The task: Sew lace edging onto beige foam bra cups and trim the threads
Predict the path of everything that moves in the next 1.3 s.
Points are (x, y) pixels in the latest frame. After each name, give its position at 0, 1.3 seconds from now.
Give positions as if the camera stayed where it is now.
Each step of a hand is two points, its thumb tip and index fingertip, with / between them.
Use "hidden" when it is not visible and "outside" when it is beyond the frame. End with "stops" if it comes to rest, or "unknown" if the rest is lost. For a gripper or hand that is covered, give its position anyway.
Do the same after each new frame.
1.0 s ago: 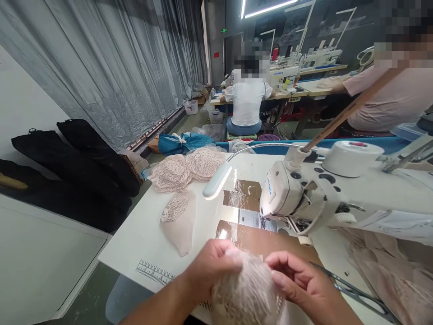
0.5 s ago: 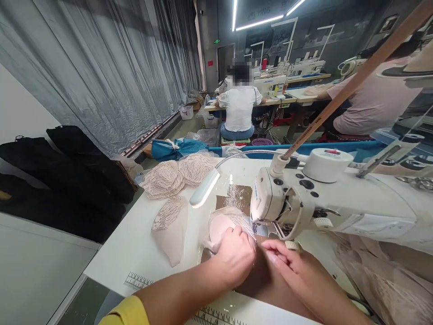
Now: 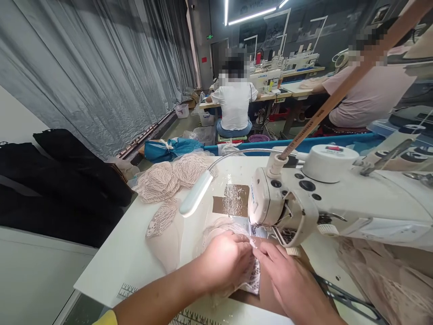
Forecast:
beige foam bra cup with lace: (230, 250) (228, 230)
left hand: (253, 254)/(254, 259) (247, 237)/(252, 232)
right hand: (280, 263)/(253, 250) (275, 252)/(252, 239)

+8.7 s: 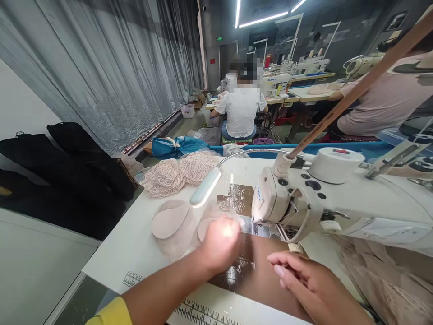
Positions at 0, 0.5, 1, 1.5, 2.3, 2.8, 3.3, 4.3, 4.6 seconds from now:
beige foam bra cup with lace: (219, 229) (228, 240) (230, 240) (231, 233) (231, 251) (231, 273) (232, 270) (240, 272) (234, 268)
left hand: (233, 233)/(234, 242) (256, 256)/(249, 264) (252, 244)/(250, 248) (251, 237)/(251, 242) (228, 261)/(245, 266) (235, 243)/(237, 238) unknown
right hand: (278, 264)/(268, 266) (273, 260)/(251, 249) (280, 257)/(255, 239) (279, 255)/(255, 236) (271, 259)/(253, 249) (266, 265)/(252, 265) (267, 265)/(254, 268) (272, 250)/(256, 238) (269, 250)/(256, 240)

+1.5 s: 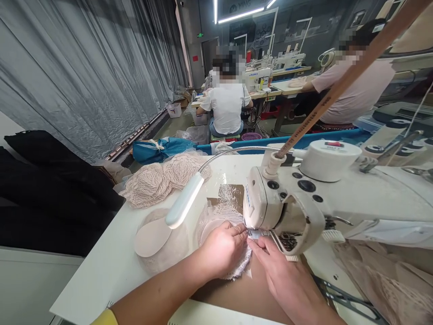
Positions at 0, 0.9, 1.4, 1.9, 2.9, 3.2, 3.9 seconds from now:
beige foam bra cup with lace: (224, 239) (224, 261) (226, 288) (227, 283) (236, 284) (230, 280) (219, 260)
left hand: (245, 243)/(246, 247) (222, 274)/(241, 277) (229, 251)/(230, 245) unknown
right hand: (275, 258)/(249, 239) (268, 266)/(248, 256) (263, 273)/(248, 274) (264, 272)/(250, 277) (267, 255)/(251, 242) (264, 255)/(250, 245) (273, 262)/(260, 261)

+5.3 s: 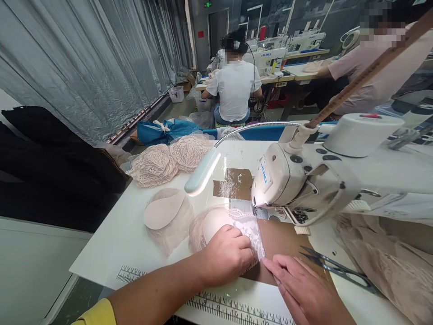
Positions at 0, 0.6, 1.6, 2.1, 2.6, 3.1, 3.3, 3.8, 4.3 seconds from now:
beige foam bra cup with lace: (227, 237) (225, 237) (225, 239) (226, 239) (228, 236) (226, 212) (224, 206) (225, 202) (224, 201)
left hand: (253, 258)/(250, 259) (257, 253)/(255, 246) (243, 237)/(242, 237) (241, 236)/(246, 237) (241, 240)/(255, 222) (241, 216)/(250, 211) (245, 221)/(252, 217) (241, 219)/(253, 215) (241, 219)/(255, 213)
right hand: (283, 276)/(261, 260) (288, 269)/(261, 256) (286, 270)/(260, 254) (285, 267)/(260, 252) (287, 263)/(260, 250) (278, 237)/(255, 225) (279, 236)/(255, 222) (275, 228)/(256, 218) (275, 228)/(256, 218)

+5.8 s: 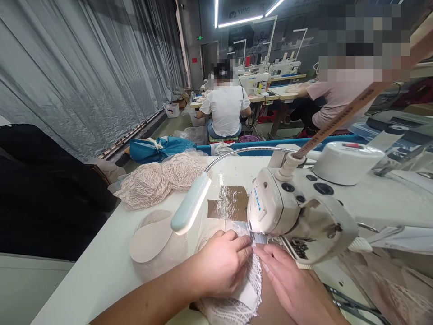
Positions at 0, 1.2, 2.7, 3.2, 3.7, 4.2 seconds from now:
beige foam bra cup with lace: (228, 271) (225, 267) (228, 256) (229, 254) (229, 255) (229, 241)
left hand: (248, 269)/(256, 249) (229, 260)/(232, 248) (232, 254)/(231, 248) (234, 256)/(232, 251) (234, 254)/(231, 250) (229, 235)/(230, 231)
right hand: (273, 264)/(254, 249) (271, 282)/(250, 275) (279, 270)/(255, 263) (276, 271)/(253, 264) (275, 267)/(254, 256) (275, 259)/(258, 244)

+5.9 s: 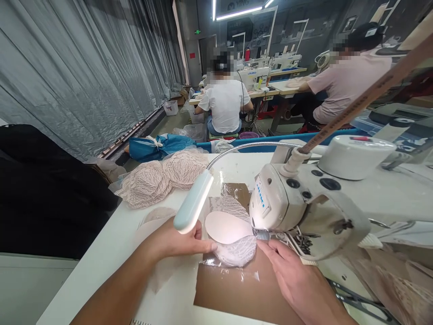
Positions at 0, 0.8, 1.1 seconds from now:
left hand: (213, 248)/(195, 246) (248, 250)/(244, 251) (242, 245)/(242, 251)
right hand: (282, 257)/(260, 240) (277, 264)/(257, 250) (279, 260)/(259, 247)

